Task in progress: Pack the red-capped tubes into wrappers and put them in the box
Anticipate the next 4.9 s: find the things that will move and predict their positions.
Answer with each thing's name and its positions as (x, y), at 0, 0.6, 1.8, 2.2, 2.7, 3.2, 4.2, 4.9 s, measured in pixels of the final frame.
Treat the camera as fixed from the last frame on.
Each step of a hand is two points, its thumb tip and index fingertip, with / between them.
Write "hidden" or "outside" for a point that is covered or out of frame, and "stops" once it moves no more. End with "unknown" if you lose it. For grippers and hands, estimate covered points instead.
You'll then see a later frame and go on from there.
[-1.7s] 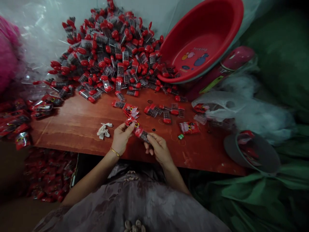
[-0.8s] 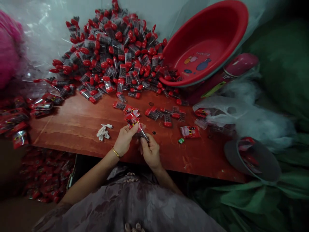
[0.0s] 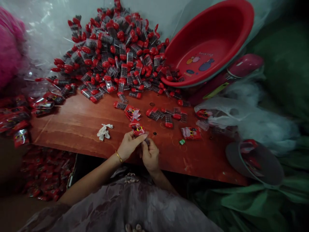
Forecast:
red-capped clear tube: (142, 135) (141, 134) (134, 131) (136, 132) (136, 134) (136, 134) (134, 135) (139, 132)
left hand: (148, 135)/(148, 137) (149, 135)/(150, 134) (137, 135)/(140, 132) (138, 137)/(141, 132) (137, 137)/(140, 132) (136, 140)/(138, 129) (134, 137)/(136, 133) (134, 138)/(137, 133)
right hand: (143, 140)/(140, 140) (143, 141)/(141, 139) (141, 133)/(139, 134) (142, 134)/(139, 135) (140, 135)/(138, 136) (135, 137)/(134, 134) (135, 133)/(135, 136) (134, 139)/(135, 136)

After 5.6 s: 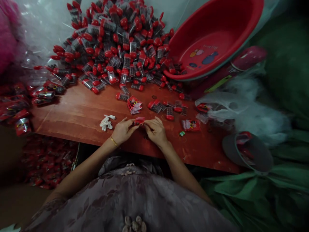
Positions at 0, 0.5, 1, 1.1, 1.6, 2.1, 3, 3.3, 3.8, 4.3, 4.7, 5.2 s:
red-capped clear tube: (140, 122) (141, 122) (138, 120) (139, 121) (138, 120) (140, 121) (141, 122) (143, 120) (143, 122) (138, 129) (131, 130) (138, 123)
red printed plastic wrapper: (140, 121) (140, 120) (137, 119) (137, 120) (136, 120) (139, 120) (138, 121) (138, 119) (137, 120) (130, 118) (107, 112) (124, 134)
left hand: (138, 127)/(140, 123) (140, 126)/(140, 121) (139, 125)/(139, 121) (138, 125)/(140, 121) (136, 126)/(137, 124) (134, 127)/(135, 120) (139, 125)/(139, 126) (139, 125)/(138, 127) (143, 127)/(141, 123) (128, 112)/(130, 121) (107, 104)/(109, 112) (127, 141)/(127, 127)
right hand: (145, 125)/(142, 124) (145, 125)/(142, 125) (144, 124)/(141, 125) (143, 124)/(141, 124) (139, 126)/(137, 124) (133, 124)/(135, 122) (144, 124)/(141, 127) (142, 125)/(140, 121) (139, 127)/(138, 126) (132, 133)/(133, 133) (130, 133)/(133, 135) (128, 134)/(125, 128)

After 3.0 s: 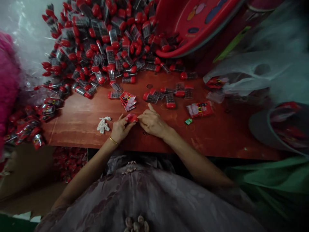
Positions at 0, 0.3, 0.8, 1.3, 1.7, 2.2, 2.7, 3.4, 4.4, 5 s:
red-capped clear tube: (132, 119) (133, 117) (133, 120) (124, 130) (123, 130) (125, 123) (125, 123) (133, 128) (126, 132) (126, 133)
red printed plastic wrapper: (132, 118) (131, 116) (130, 117) (116, 118) (91, 118) (117, 135) (114, 132) (114, 128) (115, 126) (116, 125)
left hand: (134, 122)/(135, 123) (135, 122)/(135, 123) (137, 124)/(136, 119) (112, 114)/(119, 121) (86, 111)/(95, 117) (120, 142)/(119, 128) (113, 133)/(116, 131) (111, 126)/(116, 129) stops
right hand: (138, 120)/(136, 123) (136, 122)/(133, 117) (133, 124)/(134, 122) (125, 132)/(127, 132) (125, 133)/(129, 133) (120, 135)/(118, 129) (121, 131)/(123, 135) (139, 127)/(139, 121) (132, 135)/(134, 132) (132, 135)/(133, 133)

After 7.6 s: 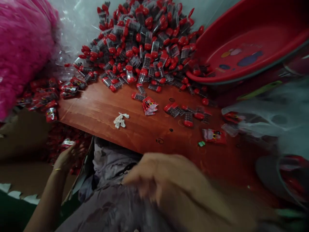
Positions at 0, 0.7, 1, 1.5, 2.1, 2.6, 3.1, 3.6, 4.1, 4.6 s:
red-capped clear tube: (171, 111) (171, 111) (171, 111) (171, 111) (171, 111) (171, 111) (171, 111) (169, 115) (162, 135) (160, 133)
red printed plastic wrapper: (150, 106) (150, 106) (150, 106) (150, 106) (149, 111) (150, 119) (152, 118) (149, 116) (152, 120) (150, 120)

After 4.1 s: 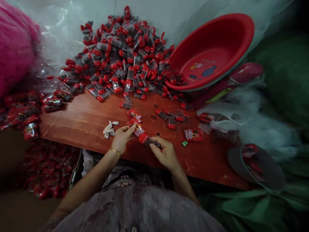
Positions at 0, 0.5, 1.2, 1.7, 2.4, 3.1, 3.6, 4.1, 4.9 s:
red-capped clear tube: (149, 140) (147, 139) (148, 132) (146, 133) (148, 135) (143, 138) (145, 133) (142, 131) (141, 129)
red printed plastic wrapper: (137, 128) (135, 128) (142, 121) (138, 123) (129, 122) (130, 127) (137, 123) (134, 121) (132, 119)
left hand: (138, 125)/(134, 129) (142, 131)/(139, 129) (141, 130)/(141, 129) (144, 128)/(143, 131) (130, 118)/(125, 125) (132, 122)/(129, 127) (141, 129)/(136, 131) (137, 119)/(140, 125) (137, 123)/(138, 125)
right hand: (151, 144)/(148, 145) (149, 139)/(145, 139) (151, 134)/(147, 136) (148, 136)/(144, 135) (154, 136)/(146, 134) (147, 145)/(145, 133) (147, 139)/(147, 128) (145, 139)/(145, 128) (143, 135)/(144, 126)

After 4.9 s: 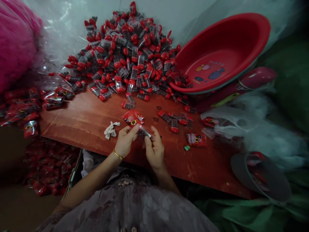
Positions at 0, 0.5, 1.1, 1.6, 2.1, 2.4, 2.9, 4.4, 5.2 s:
red-capped clear tube: (143, 131) (142, 132) (142, 132) (140, 132) (139, 133) (139, 134) (136, 131) (135, 135) (136, 140)
red printed plastic wrapper: (134, 122) (136, 121) (135, 121) (135, 124) (137, 126) (135, 120) (133, 125) (135, 134) (136, 139)
right hand: (145, 138)/(147, 129) (145, 137)/(143, 138) (144, 137)/(142, 140) (142, 136)/(139, 138) (143, 136)/(139, 137) (140, 138)/(139, 139) unknown

